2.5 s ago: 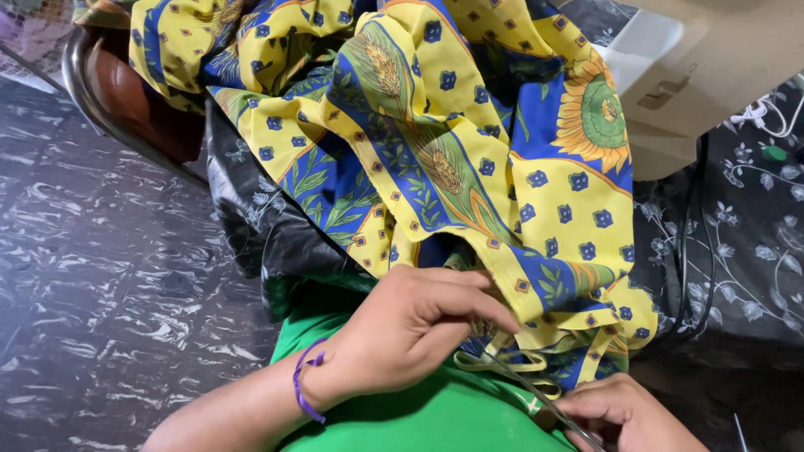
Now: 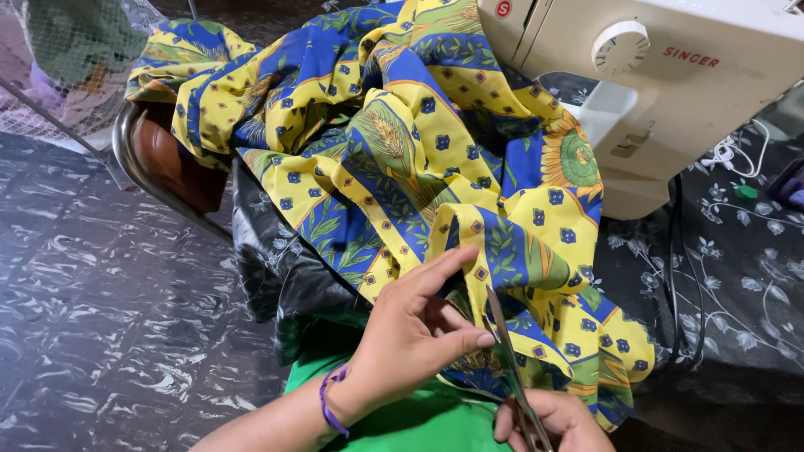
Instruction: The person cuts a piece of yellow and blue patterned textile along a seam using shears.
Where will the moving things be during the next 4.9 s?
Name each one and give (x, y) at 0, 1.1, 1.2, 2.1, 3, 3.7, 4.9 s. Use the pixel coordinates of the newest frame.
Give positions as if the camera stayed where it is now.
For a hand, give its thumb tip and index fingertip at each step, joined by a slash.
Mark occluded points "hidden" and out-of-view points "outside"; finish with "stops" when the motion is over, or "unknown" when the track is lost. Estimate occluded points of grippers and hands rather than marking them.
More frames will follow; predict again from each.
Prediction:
yellow and blue patterned fabric: (415, 182) (404, 172) (402, 172) (399, 174) (408, 174) stops
metal shears: (516, 377) (508, 367) (507, 367) (508, 370) (511, 364) stops
left hand: (491, 341)/(477, 255) (496, 355)/(475, 253) (495, 355)/(476, 254) (496, 359)/(477, 257) (501, 373)/(467, 252) (498, 384)/(470, 260) (496, 413)/(480, 283)
right hand: (542, 418)/(496, 441) (491, 443)/(493, 427) (485, 443)/(494, 427) (477, 442)/(503, 431) (483, 435)/(503, 426) (484, 430)/(503, 421) (497, 430)/(510, 419)

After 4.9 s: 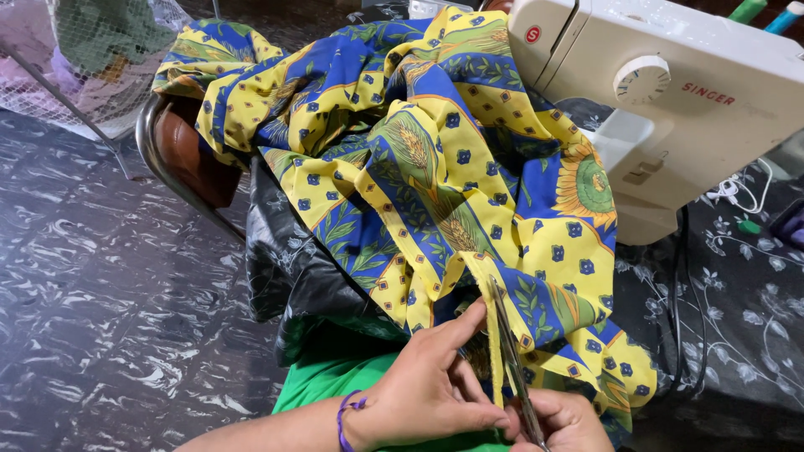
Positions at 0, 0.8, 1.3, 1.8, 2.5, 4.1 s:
left hand: (508, 423)/(496, 294) (491, 369)/(484, 307) (483, 331)/(476, 269) (497, 349)/(481, 276) (503, 355)/(483, 274) (491, 340)/(485, 268)
right hand: (501, 444)/(513, 434) (512, 451)/(529, 445) unknown

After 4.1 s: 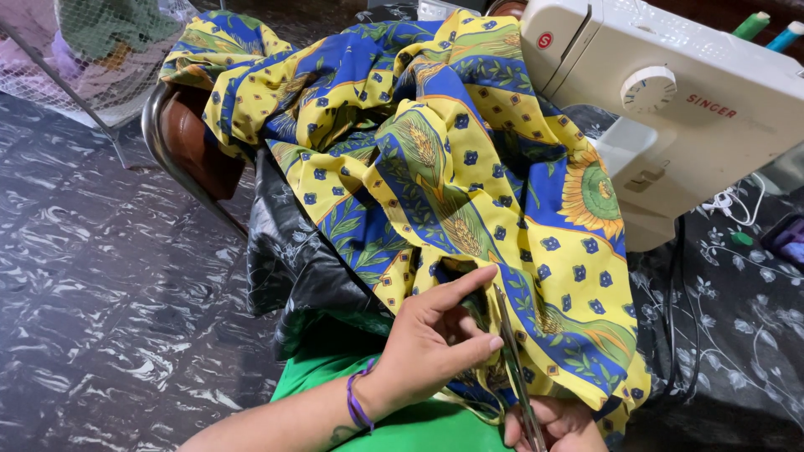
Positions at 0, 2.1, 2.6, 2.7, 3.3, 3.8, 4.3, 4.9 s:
left hand: (499, 341)/(494, 270) (490, 320)/(482, 256) (498, 341)/(488, 267) (498, 341)/(488, 267) (500, 345)/(487, 266) (503, 349)/(487, 262) (485, 312)/(472, 245) (486, 324)/(475, 251)
right hand: (521, 427)/(509, 444) (521, 405)/(512, 436) (543, 423)/(507, 426) (524, 411)/(506, 427) (491, 445)/(504, 430) (503, 409)/(507, 423) (518, 388)/(509, 423) (513, 398)/(509, 425)

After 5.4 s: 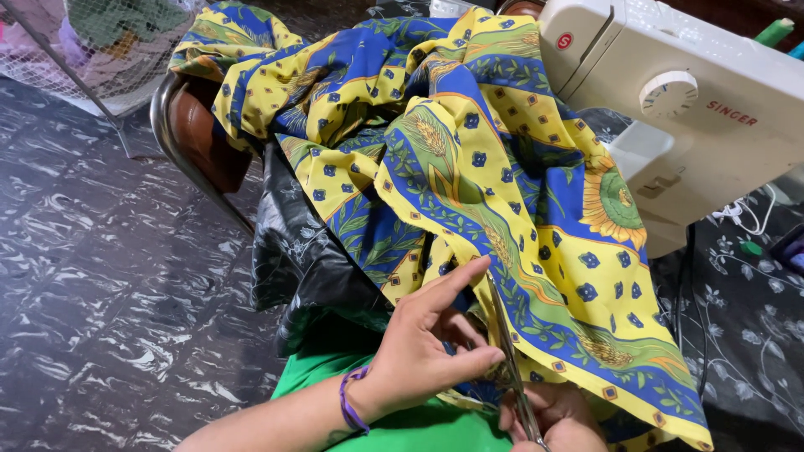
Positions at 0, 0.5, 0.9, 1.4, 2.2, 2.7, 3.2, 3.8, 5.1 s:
yellow and blue patterned fabric: (457, 186) (450, 185) (451, 184) (456, 187) (449, 187) (431, 183) (436, 180) (441, 185) (445, 186)
metal shears: (515, 374) (512, 372) (510, 372) (508, 368) (503, 374) (506, 373) (508, 376) (503, 372) (498, 354)
left hand: (499, 354)/(491, 261) (491, 356)/(486, 262) (489, 357)/(478, 253) (494, 341)/(474, 247) (479, 326)/(468, 249) (470, 332)/(464, 255) (471, 334)/(464, 254) (457, 303)/(445, 234) (462, 318)/(456, 245)
right hand: (516, 410)/(502, 427) (508, 445)/(510, 432) (500, 444)/(511, 431) (497, 445)/(506, 426) (515, 438)/(535, 412) (515, 446)/(507, 426) (517, 432)/(506, 412) (514, 446)/(512, 418) (501, 427)/(499, 397)

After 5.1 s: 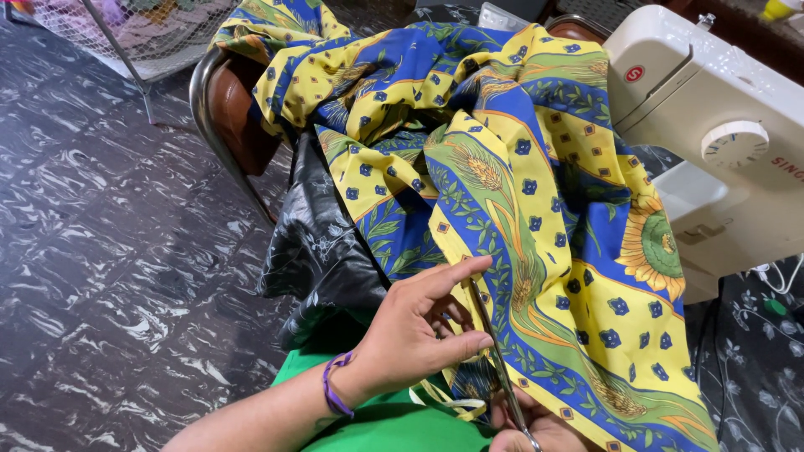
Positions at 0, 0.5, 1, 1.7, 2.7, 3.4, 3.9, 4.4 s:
metal shears: (502, 374) (502, 375) (503, 374) (498, 359) (495, 357) (489, 340) (487, 340) (497, 342)
left hand: (490, 338)/(493, 263) (478, 303)/(469, 236) (478, 315)/(469, 243) (481, 325)/(471, 246) (458, 283)/(453, 233) (464, 302)/(448, 223) (462, 303)/(447, 227) (467, 299)/(452, 220)
right hand: (498, 449)/(498, 418) (500, 442)/(499, 404) (514, 446)/(500, 418) (491, 435)/(491, 406) (485, 436)/(492, 411) (485, 408)/(483, 384) (474, 409)/(484, 388) (494, 392)/(495, 401)

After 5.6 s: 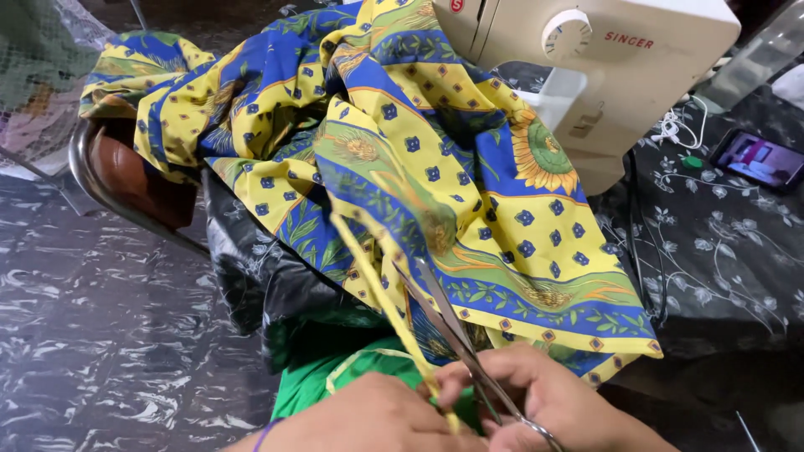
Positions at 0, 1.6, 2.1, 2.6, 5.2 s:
yellow and blue patterned fabric: (402, 182) (419, 197) (407, 181) (400, 218) (340, 219)
metal shears: (474, 362) (766, 346) (709, 345) (668, 345) (521, 380)
left hand: outside (299, 52)/(330, 51) outside (310, 135)/(313, 134) (456, 320)/(450, 335)
right hand: (485, 440)/(440, 402) (708, 333)/(709, 337) unknown

